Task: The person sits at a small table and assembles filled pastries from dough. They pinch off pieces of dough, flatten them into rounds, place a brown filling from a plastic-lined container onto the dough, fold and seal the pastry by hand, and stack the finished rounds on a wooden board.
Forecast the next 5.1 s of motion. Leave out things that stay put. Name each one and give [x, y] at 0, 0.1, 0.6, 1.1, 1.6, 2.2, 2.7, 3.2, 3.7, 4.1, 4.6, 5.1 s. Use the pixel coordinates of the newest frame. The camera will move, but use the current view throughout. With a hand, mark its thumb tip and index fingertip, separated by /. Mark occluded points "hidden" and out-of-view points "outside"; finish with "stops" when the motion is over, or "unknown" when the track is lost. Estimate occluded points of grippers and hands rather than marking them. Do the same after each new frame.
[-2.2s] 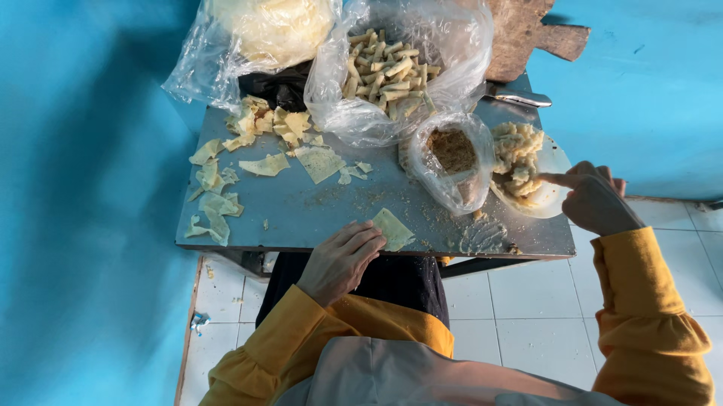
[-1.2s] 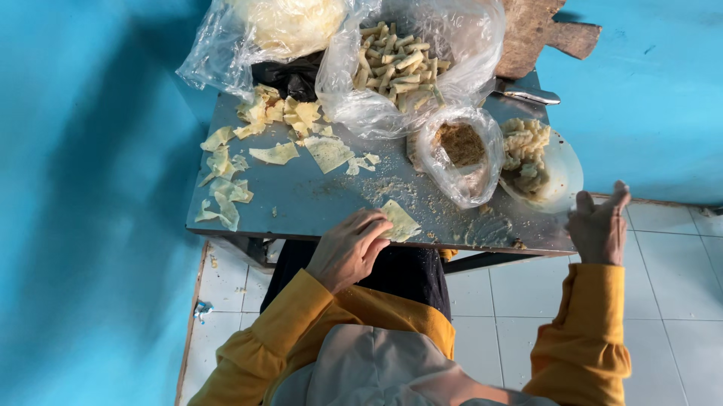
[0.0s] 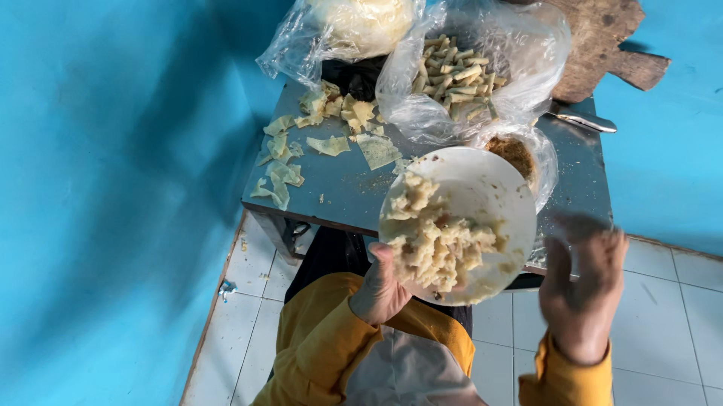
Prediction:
white plate of dough paste: [458, 226] [451, 218] [448, 214] [448, 208] [449, 208] [461, 224] [465, 216] [468, 227] [463, 225] [459, 233] [474, 226] [509, 221]
lump of dough paste: hidden hidden hidden hidden hidden hidden hidden hidden hidden hidden [494, 270] [537, 267]
left hand: [373, 246]/[430, 216] [370, 245]/[425, 212] [378, 249]/[426, 219] [381, 246]/[426, 215] [384, 247]/[427, 215] [427, 263]/[437, 241] [431, 251]/[442, 221] [417, 242]/[437, 226] [424, 243]/[440, 224] [414, 245]/[432, 250] [425, 237]/[448, 229] [472, 237]/[475, 209]
right hand: [559, 251]/[557, 228] [521, 274]/[509, 270] [471, 292]/[450, 271] [490, 294]/[464, 277] [496, 298]/[469, 282] [516, 280]/[458, 259] [517, 290]/[466, 261] [505, 284]/[461, 260] [512, 274]/[468, 247] [501, 278]/[460, 261] [519, 270]/[473, 260] [597, 268]/[543, 260]

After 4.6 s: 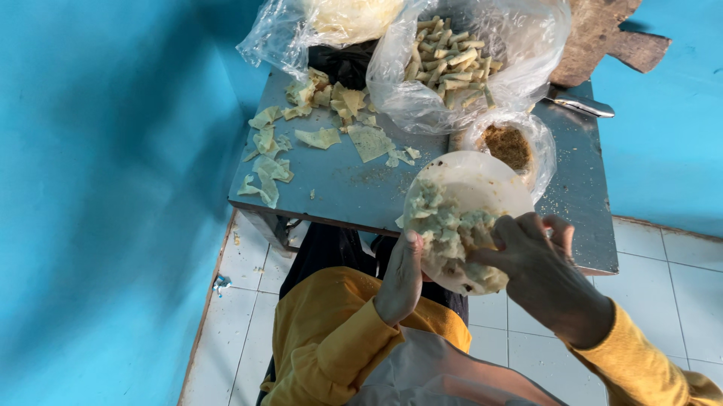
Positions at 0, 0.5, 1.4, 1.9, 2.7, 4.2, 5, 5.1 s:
white plate of dough paste: [468, 221] [508, 216] [441, 191] [495, 217] [580, 182] stops
lump of dough paste: [488, 271] [533, 266] [525, 245] stops
left hand: [412, 235]/[438, 225] [462, 236]/[467, 203] [386, 228]/[408, 223] [430, 233]/[456, 226] [393, 243]/[401, 226] [397, 241]/[399, 228] [402, 239]/[401, 232] [403, 238]/[403, 230]
right hand: [516, 270]/[465, 259] [604, 268]/[543, 259] [585, 281]/[543, 261] [559, 244]/[582, 208] [616, 206]/[656, 184] [455, 219]/[437, 200] [440, 240]/[436, 221] [426, 256]/[429, 220]

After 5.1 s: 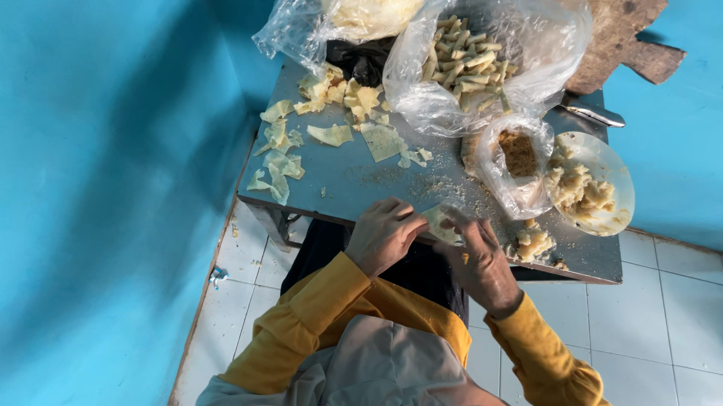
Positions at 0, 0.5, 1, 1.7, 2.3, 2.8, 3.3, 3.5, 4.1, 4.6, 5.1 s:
small square pastry wrapper: [438, 223] [452, 211] [445, 211] [445, 211] [444, 216] [446, 214] [442, 204] [443, 203] [447, 200] [449, 201] [449, 212]
left hand: [421, 230]/[421, 223] [423, 226]/[436, 216] [426, 228]/[429, 217] [424, 228]/[423, 222] [418, 231]/[429, 222] [429, 238]/[437, 222] [427, 220]/[437, 208] [428, 223]/[438, 213] [438, 220]/[439, 213] [438, 218]/[443, 210] [439, 211]/[441, 208]
right hand: [444, 248]/[450, 213] [483, 212]/[515, 186] [511, 153]/[526, 127] [474, 200]/[486, 162] [469, 216]/[474, 195] [471, 225]/[470, 192] [447, 224]/[453, 185] [450, 215]/[457, 170] [454, 219]/[464, 178] [456, 221]/[474, 176] [459, 216]/[471, 157]

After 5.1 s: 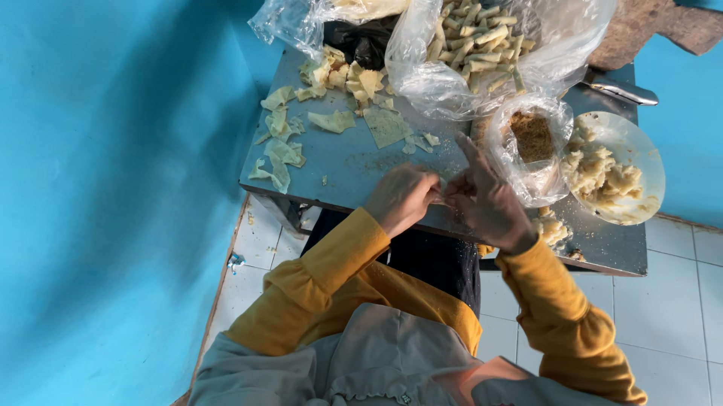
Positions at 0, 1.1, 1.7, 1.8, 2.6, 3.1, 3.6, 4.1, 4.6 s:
left hand: [434, 194]/[435, 191] [426, 217]/[426, 205] [446, 210]/[434, 164] [437, 206]/[421, 159] [414, 193]/[412, 156] [413, 198]/[414, 162] [412, 197]/[412, 162] [414, 192]/[413, 158] [410, 202]/[409, 166]
right hand: [453, 198]/[464, 137] [451, 213]/[464, 164] [460, 219]/[451, 168] [443, 206]/[450, 161] [593, 126]/[521, 122] [645, 270]/[599, 242] [517, 283]/[561, 261] [515, 260]/[557, 239] [533, 288]/[551, 271]

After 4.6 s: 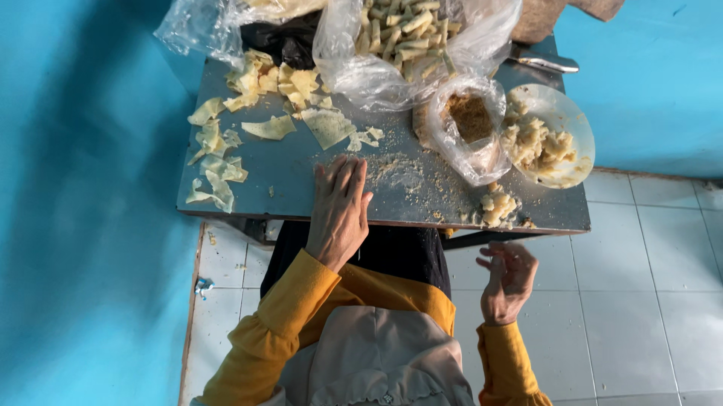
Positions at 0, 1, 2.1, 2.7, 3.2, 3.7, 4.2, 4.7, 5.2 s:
clear bag of rolled pastries: [415, 36] [415, 36] [415, 36] [415, 36] [415, 36] outside outside outside outside
left hand: [368, 196]/[360, 160] [367, 194]/[358, 159] [381, 161]/[366, 122] [371, 145]/[353, 105] [372, 144]/[353, 105] [376, 139]/[357, 102] [381, 146]/[364, 112] [389, 137]/[372, 105] [392, 130]/[375, 96]
right hand: [497, 257]/[510, 239] [474, 268]/[476, 241] [495, 251]/[492, 224] [411, 11]/outside [382, 3]/outside outside outside outside outside

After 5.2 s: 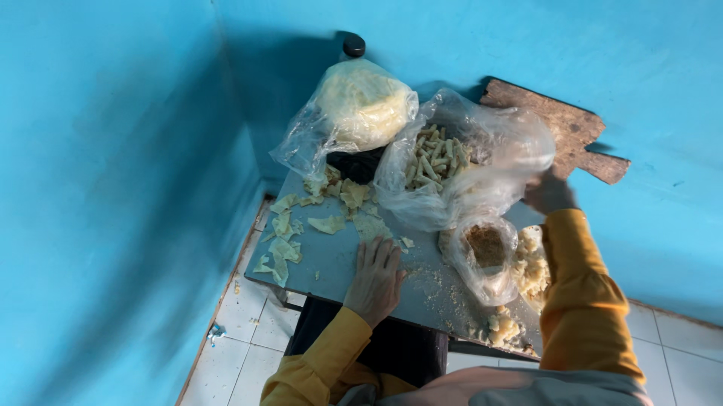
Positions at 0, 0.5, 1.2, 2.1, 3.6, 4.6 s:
clear bag of stacked wrappers: [358, 111] [358, 111] [380, 87] [315, 128] [263, 224] [281, 222]
black plastic bundle: [356, 164] [356, 164] [356, 164] hidden [338, 136] [343, 137]
left hand: [404, 273]/[396, 247] [428, 233]/[421, 193] [372, 84]/[383, 63] [225, 144]/[279, 111] [151, 221]/[189, 184] [167, 214]/[208, 182]
right hand: [509, 191]/[517, 174] [450, 191]/[447, 189] [350, 92]/[351, 39] [335, 124]/[313, 138] [305, 118]/[330, 126] [338, 99]/[351, 110]

